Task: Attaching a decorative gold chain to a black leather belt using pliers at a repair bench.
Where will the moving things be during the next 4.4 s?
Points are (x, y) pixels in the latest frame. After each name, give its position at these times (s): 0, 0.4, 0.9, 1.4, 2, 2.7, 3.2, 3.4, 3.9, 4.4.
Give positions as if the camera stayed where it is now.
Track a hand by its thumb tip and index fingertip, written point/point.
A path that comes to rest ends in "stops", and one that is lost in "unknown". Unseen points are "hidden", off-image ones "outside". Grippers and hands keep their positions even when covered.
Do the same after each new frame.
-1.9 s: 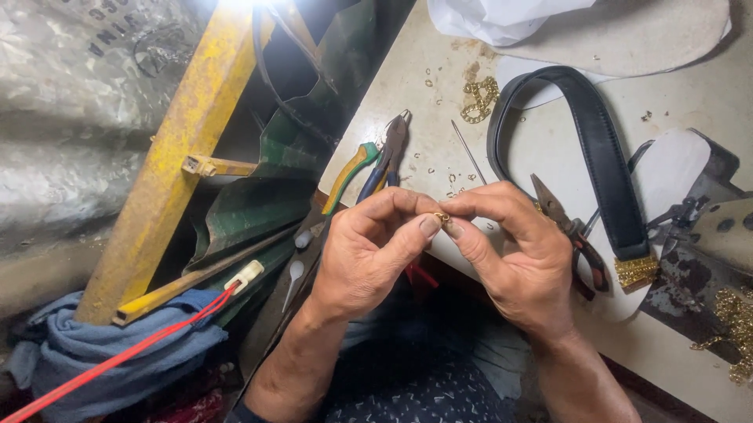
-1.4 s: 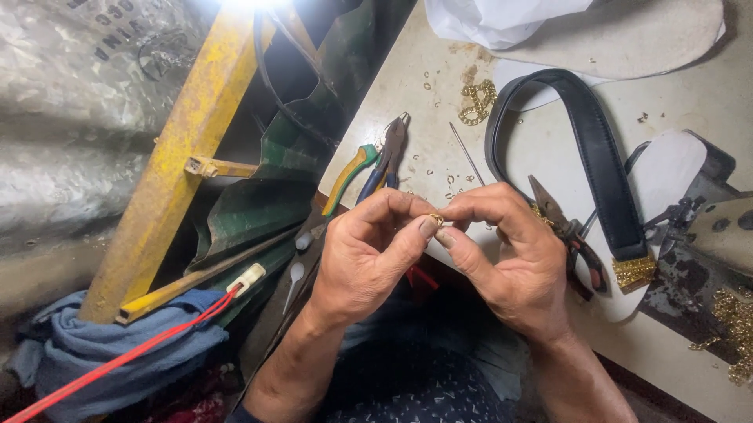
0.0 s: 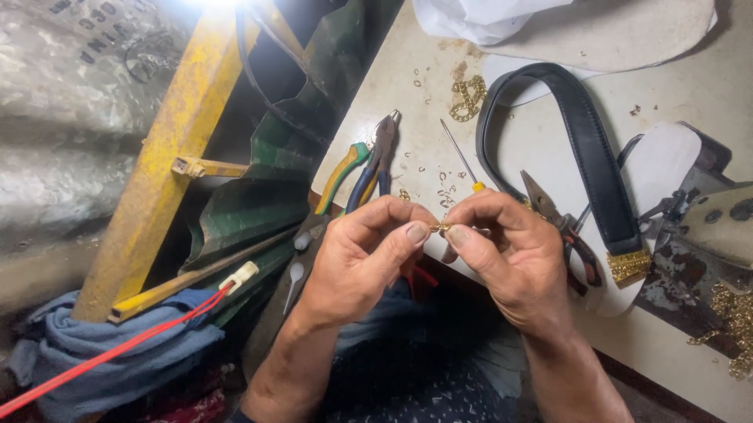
short gold chain: (439, 228) (440, 232) (418, 238) (420, 237) (409, 217) (395, 182) (406, 175) (408, 172) (421, 180) hidden
left hand: (423, 227)/(434, 233) (429, 239)/(431, 234) (433, 248)/(426, 238) (435, 245)/(427, 237) (420, 229)/(412, 217) (375, 195)/(375, 194) (396, 179)/(389, 173) (398, 174)/(394, 170) (416, 171)/(408, 165) (425, 195)/(425, 181)
right hand: (452, 230)/(451, 229) (449, 234)/(449, 230) (447, 242)/(445, 230) (453, 243)/(446, 232) (439, 213)/(433, 215) (398, 197)/(396, 187) (419, 177)/(406, 169) (421, 173)/(414, 166) (439, 173)/(429, 163) (448, 188)/(445, 179)

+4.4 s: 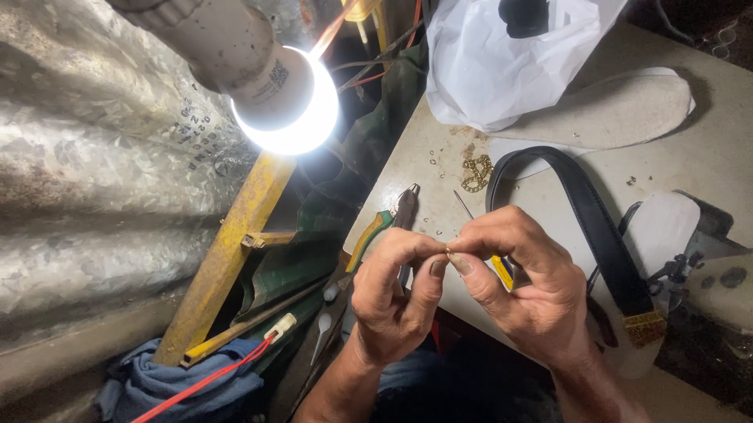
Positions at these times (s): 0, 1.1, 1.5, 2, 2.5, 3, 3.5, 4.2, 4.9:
blue-handled pliers: (404, 215) (402, 232) (396, 275) (388, 282) (377, 262) (369, 255) stops
yellow-handled screwdriver: (489, 249) (489, 249) (489, 249) (489, 249) (489, 249) (489, 249) (489, 249) (489, 249) (437, 312)
small gold chain link: (448, 249) (485, 258) (473, 256) (431, 242) (418, 223) (412, 219) (411, 216) (399, 211) (402, 211)
left hand: (440, 262)/(441, 251) (416, 255)/(385, 230) (390, 308)/(392, 270) (401, 310)/(394, 311) (385, 284)/(370, 273) (375, 275)/(361, 263) (374, 276)/(361, 268) (376, 274)/(358, 284) (378, 276)/(358, 289)
right hand: (460, 256)/(457, 248) (498, 266)/(489, 255) (488, 261)/(476, 250) (443, 245)/(440, 241) (428, 227)/(427, 222) (422, 221)/(420, 216) (421, 219)/(419, 217) (489, 262)/(504, 258) (462, 313)/(463, 295)

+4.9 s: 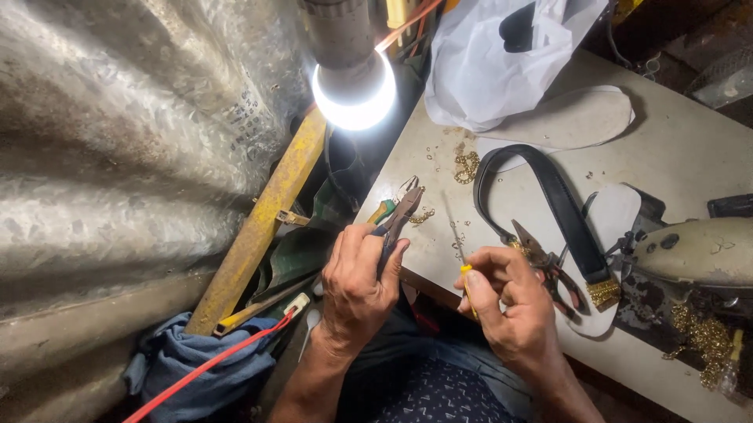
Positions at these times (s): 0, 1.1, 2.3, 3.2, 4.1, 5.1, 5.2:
blue-handled pliers: (395, 226) (400, 229) (400, 234) (409, 237) (408, 249) (403, 240) (404, 241)
yellow-handled screwdriver: (464, 263) (454, 265) (459, 268) (449, 267) (445, 261) (451, 263) (483, 265)
small gold chain link: (424, 188) (430, 194) (432, 201) (442, 204) (442, 212) (435, 203) (436, 206)
left hand: (404, 243)/(384, 258) (408, 246)/(386, 254) (406, 251)/(388, 254) (413, 259)/(395, 259) (416, 271)/(406, 278) (411, 260)/(394, 263) (411, 263)/(395, 266)
right hand: (471, 276)/(469, 263) (458, 272)/(435, 258) (463, 284)/(442, 257) (448, 271)/(424, 270) (440, 268)/(427, 259) (453, 268)/(437, 271) (461, 265)/(458, 267)

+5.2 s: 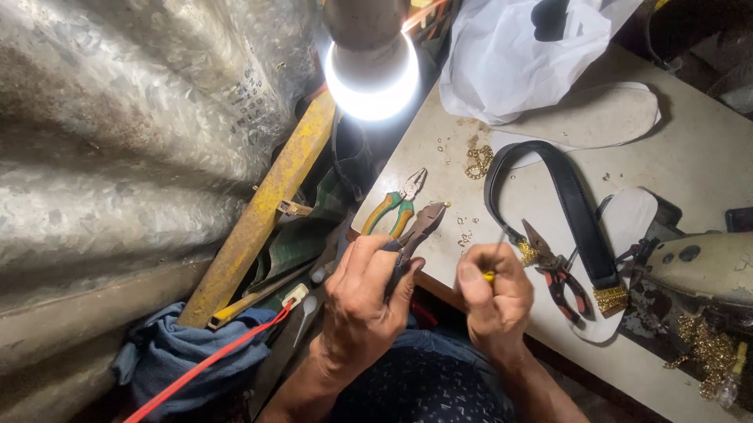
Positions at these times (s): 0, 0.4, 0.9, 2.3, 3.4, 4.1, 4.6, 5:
blue-handled pliers: (411, 240) (414, 247) (409, 233) (408, 227) (396, 216) (407, 222) (411, 234) (411, 240)
yellow-handled screwdriver: (492, 268) (500, 232) (475, 203) (476, 198) (453, 231) (444, 249) (445, 238) (446, 239)
small gold chain link: (447, 204) (453, 215) (450, 201) (447, 192) (429, 179) (443, 184) (446, 197) (446, 203)
left hand: (417, 263)/(400, 265) (417, 271)/(400, 270) (409, 254)/(395, 246) (414, 250)/(397, 244) (402, 236)/(382, 243) (408, 247)/(389, 254) (414, 261)/(403, 263) (416, 267)/(410, 269)
right hand: (468, 266)/(465, 268) (463, 223)/(463, 210) (455, 202)/(456, 207) (457, 197)/(455, 197) (457, 242)/(445, 231) (444, 238)/(430, 231) (448, 244)/(437, 233) (450, 246)/(437, 234)

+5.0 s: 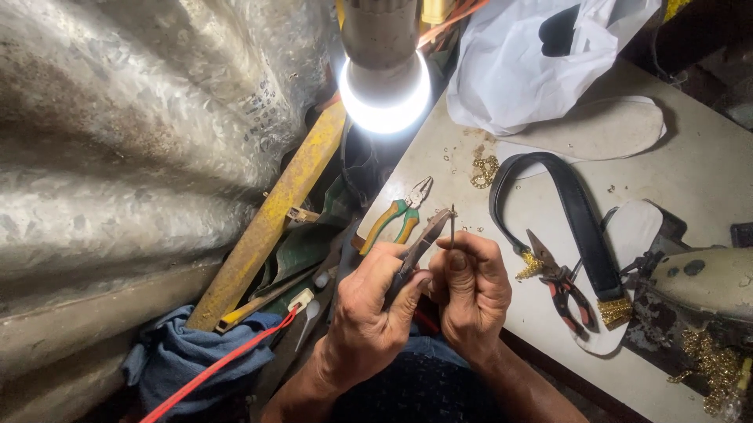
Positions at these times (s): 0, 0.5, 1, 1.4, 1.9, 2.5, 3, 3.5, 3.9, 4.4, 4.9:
short gold chain: hidden (434, 220) (434, 220) (434, 220) (460, 215) (465, 225) (473, 227) (449, 208) (453, 209) (457, 211) (459, 210)
blue-handled pliers: (418, 249) (406, 238) (415, 240) (429, 255) (420, 251) (419, 256) (418, 253) (408, 248) (418, 254) (427, 257) (426, 256)
yellow-handled screwdriver: (452, 249) (446, 263) (505, 250) stops
small gold chain link: (453, 214) (437, 198) (449, 203) (468, 216) (457, 211) (459, 218) (459, 217) (442, 208) (457, 221) (467, 228) (464, 225)
left hand: (422, 277)/(416, 279) (415, 261)/(407, 267) (424, 261)/(411, 282) (438, 278)/(427, 295) (428, 274)/(423, 283) (426, 279)/(417, 284) (425, 273)/(403, 285) (413, 267)/(395, 282) (424, 277)/(403, 286) (428, 282)/(417, 274) (431, 284)/(411, 280)
right hand: (456, 256)/(443, 244) (450, 260)/(439, 256) (506, 251)/(505, 245) (472, 234)/(475, 198) (473, 223)/(468, 215) (471, 220)/(472, 217) (473, 216)/(469, 212) (456, 216)/(456, 207) (463, 224)/(464, 222) (475, 235)/(475, 233) (479, 241)/(477, 230)

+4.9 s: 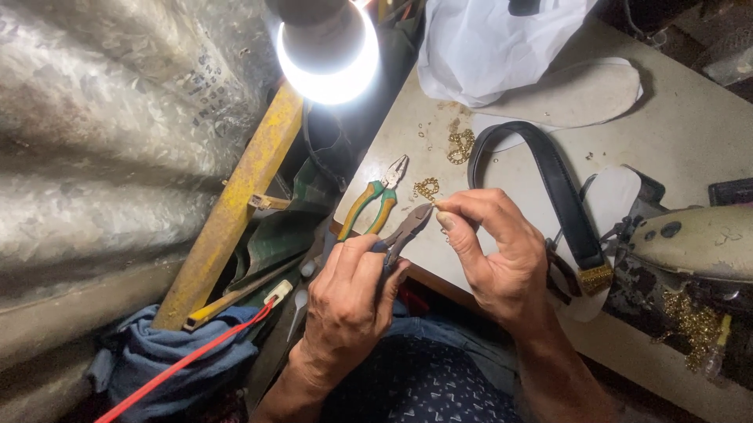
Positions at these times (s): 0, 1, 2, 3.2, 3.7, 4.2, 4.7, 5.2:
short gold chain: (427, 188) (441, 210) (441, 210) hidden hidden hidden hidden hidden
blue-handled pliers: (397, 239) (388, 246) (378, 233) (387, 221) (384, 225) stops
black leather belt with gold ends: (542, 146) (537, 131) (499, 137) stops
left hand: (402, 266)/(383, 264) (395, 271)/(381, 281) (386, 257)/(376, 258) (382, 242)/(367, 240) (364, 239)/(359, 249) (378, 232)/(362, 242) (374, 233)/(362, 240) (375, 238)/(369, 236)
right hand: (449, 219)/(446, 208) (531, 223)/(524, 213) (445, 202)/(446, 186) (439, 198)/(429, 179) (442, 209)/(429, 190) (441, 212)/(430, 192) (442, 212)/(434, 193) (445, 211)/(432, 183)

